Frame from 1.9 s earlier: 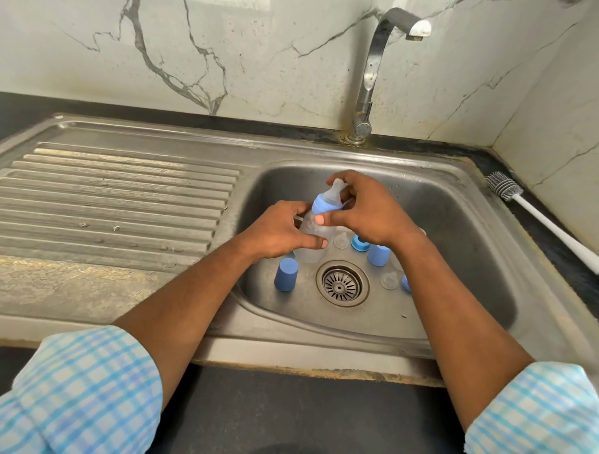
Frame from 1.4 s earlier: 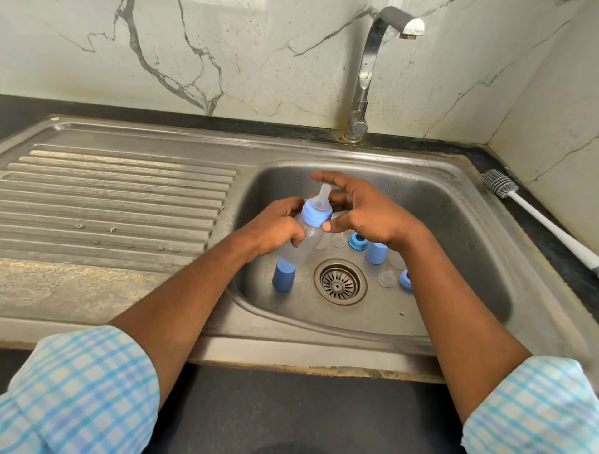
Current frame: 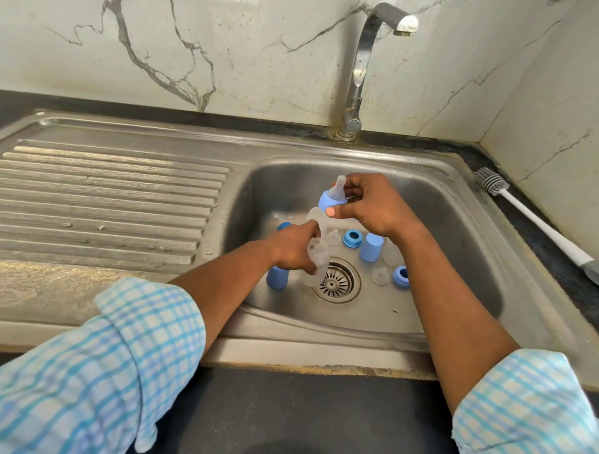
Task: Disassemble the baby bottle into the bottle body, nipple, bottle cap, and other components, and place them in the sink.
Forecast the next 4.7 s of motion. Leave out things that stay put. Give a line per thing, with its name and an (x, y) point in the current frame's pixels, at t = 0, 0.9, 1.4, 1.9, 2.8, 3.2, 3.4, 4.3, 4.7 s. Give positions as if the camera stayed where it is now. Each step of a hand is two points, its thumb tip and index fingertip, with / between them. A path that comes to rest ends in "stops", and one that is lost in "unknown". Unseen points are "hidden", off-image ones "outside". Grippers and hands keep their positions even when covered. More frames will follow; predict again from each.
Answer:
plain clear baby bottle body: (315, 262) (307, 253) stops
periwinkle blue screw ring: (331, 201) (325, 211) (309, 197) (310, 200) (316, 206) (317, 193) stops
clear silicone nipple: (338, 187) (339, 202) (323, 195) (322, 196) (327, 193) (329, 191) (328, 183) (325, 186) (317, 190)
left hand: (317, 273)/(316, 238) (317, 263)/(311, 203) (311, 209)/(308, 186) (308, 198)/(313, 188) (312, 206)/(317, 188) (313, 201)/(316, 178) (309, 200)/(309, 175) (310, 198)/(312, 175) (315, 201)/(315, 175)
right hand: (327, 212)/(331, 193) (325, 225)/(331, 202) (320, 196)/(319, 191) (320, 204)/(318, 191) (325, 212)/(319, 207) (325, 196)/(333, 185) (326, 190)/(330, 175) (325, 183)/(324, 175) (326, 198)/(318, 179)

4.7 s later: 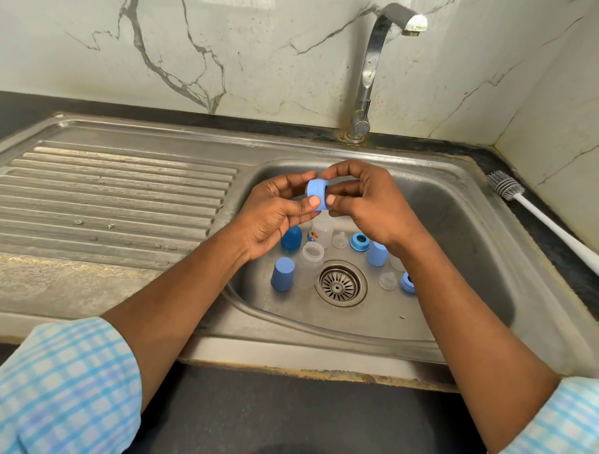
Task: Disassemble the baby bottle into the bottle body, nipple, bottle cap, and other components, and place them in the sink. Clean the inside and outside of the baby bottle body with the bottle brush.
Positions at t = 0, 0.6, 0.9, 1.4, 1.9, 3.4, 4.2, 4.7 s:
periwinkle blue screw ring: (316, 194) (323, 196) (344, 216) (328, 294) (328, 303) (321, 305) stops
clear silicone nipple: (321, 191) (310, 198) (309, 225) hidden hidden (295, 301) stops
white and grey bottle brush: (553, 226) (553, 226) (553, 226) (553, 226) (553, 226) (553, 226) (559, 238) (436, 237)
left hand: (319, 203)/(320, 177) (318, 190)/(320, 182) (316, 236)/(315, 221) (324, 261)/(324, 258) (293, 295)/(299, 289) (332, 254)/(312, 260) (337, 235)/(332, 244) (301, 214)/(306, 203)
right hand: (330, 200)/(323, 180) (326, 204)/(333, 185) (343, 220)/(349, 195) (324, 299)/(334, 291) (326, 314)/(337, 303) (395, 210)/(403, 202) (512, 208)/(509, 202) (385, 208)/(387, 208)

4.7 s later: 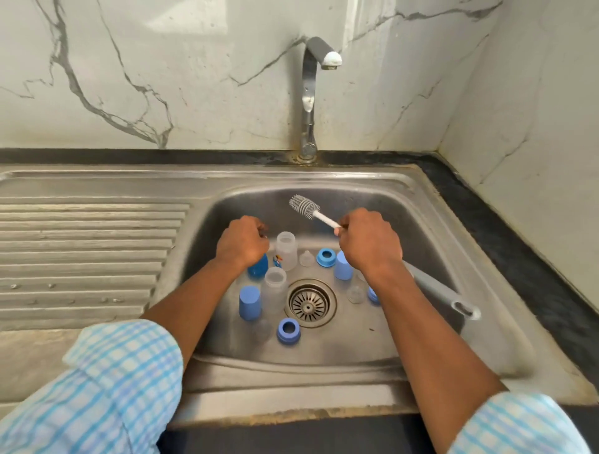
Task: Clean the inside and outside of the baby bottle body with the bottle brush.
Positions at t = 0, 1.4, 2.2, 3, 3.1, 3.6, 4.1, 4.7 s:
clear baby bottle body with cartoon print: (285, 251) (256, 218) (260, 206) (239, 204) (252, 208) (231, 201) (252, 209) (229, 203)
white and grey bottle brush: (382, 254) (381, 247) (368, 253) (351, 269) (348, 265) (339, 258) (348, 267) (346, 260)
left hand: (260, 241)/(265, 228) (267, 239)/(262, 203) (249, 219)/(255, 190) (245, 198)/(239, 181) (256, 210)/(253, 182) (235, 184)/(228, 187) (249, 198)/(256, 185) (229, 186)/(229, 186)
right hand: (338, 227)/(341, 226) (322, 234)/(321, 235) (312, 233)/(306, 234) (294, 242)/(305, 264) (292, 236)/(294, 257) (281, 242)/(283, 232) (290, 234)/(293, 256) (282, 240)/(290, 243)

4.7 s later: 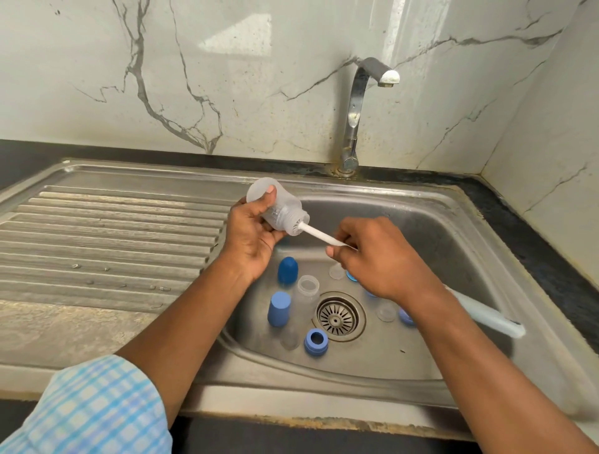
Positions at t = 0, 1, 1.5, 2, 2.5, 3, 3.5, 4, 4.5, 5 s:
clear baby bottle body with cartoon print: (277, 206) (280, 208) (307, 212) (283, 205) (304, 215) (292, 210) (298, 213) (286, 206) (295, 216) (278, 206)
white and grey bottle brush: (398, 269) (403, 271) (386, 275) (408, 266) (400, 275) (412, 252) (401, 268) (416, 256) (399, 272) (402, 258)
left hand: (278, 190)/(274, 191) (271, 192)/(277, 190) (295, 201)/(302, 189) (275, 191)/(269, 185) (306, 194)/(303, 198) (291, 204)/(287, 191) (299, 193)/(296, 194) (280, 200)/(273, 185) (291, 192)/(294, 198) (265, 192)/(270, 184)
right hand: (325, 246)/(333, 250) (331, 252)/(337, 253) (332, 241)/(337, 265) (331, 247)/(343, 248) (330, 236)/(343, 260) (346, 238)/(349, 235) (331, 230)/(341, 248) (340, 238)/(340, 220) (331, 231)/(336, 242) (331, 236)/(340, 230)

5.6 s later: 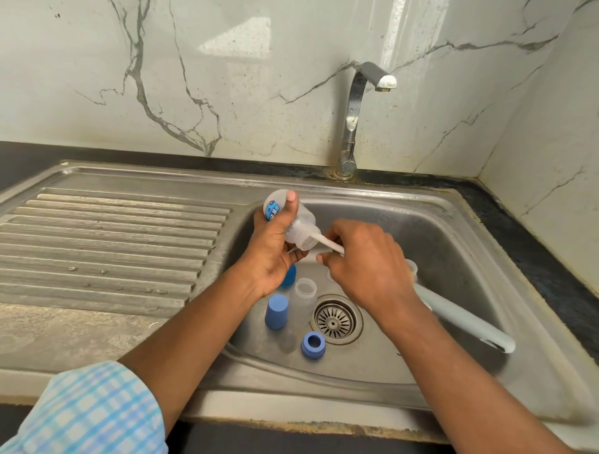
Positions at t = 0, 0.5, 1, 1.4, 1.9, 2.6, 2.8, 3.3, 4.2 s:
clear baby bottle body with cartoon print: (291, 218) (285, 206) (295, 217) (272, 201) (295, 208) (250, 209) (260, 209) (264, 215) (259, 214)
white and grey bottle brush: (398, 278) (407, 259) (401, 271) (401, 257) (403, 273) (439, 244) (410, 250) (417, 266) (407, 266)
left hand: (292, 194)/(292, 202) (277, 197)/(284, 192) (311, 194)/(294, 204) (273, 200)/(261, 179) (298, 206)/(299, 196) (252, 190)/(242, 200) (266, 194)/(250, 199) (277, 198)/(255, 203) (271, 199)/(253, 206)
right hand: (322, 250)/(325, 245) (338, 234)/(345, 247) (325, 241)/(328, 234) (333, 237)/(337, 237) (333, 231)/(346, 254) (368, 239)/(359, 234) (366, 225)/(356, 218) (335, 232)/(336, 236) (329, 234)/(341, 254)

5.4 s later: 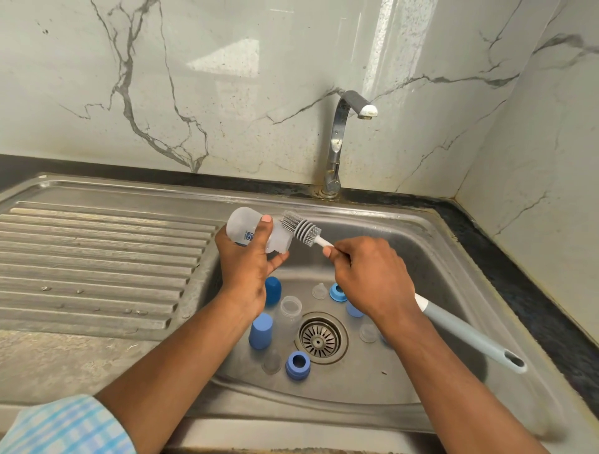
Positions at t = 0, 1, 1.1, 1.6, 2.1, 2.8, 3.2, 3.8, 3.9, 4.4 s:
clear baby bottle body with cartoon print: (257, 230) (252, 221) (258, 219) (260, 219) (260, 216) (252, 226) (254, 223) (257, 227) (257, 223) (261, 216)
left hand: (267, 219)/(247, 221) (271, 213)/(261, 207) (275, 215)/(268, 208) (264, 213)/(266, 208) (263, 213)/(265, 208) (274, 220)/(267, 217) (273, 224)/(265, 211) (278, 217)/(268, 209) (278, 219)/(266, 208) (278, 227)/(268, 205)
right hand: (326, 245)/(337, 267) (325, 244)/(332, 266) (330, 241)/(334, 263) (329, 246)/(334, 269) (328, 244)/(338, 272) (320, 254)/(334, 281) (324, 249)/(338, 276) (325, 250)/(339, 275) (325, 246)/(338, 271) (331, 240)/(347, 269)

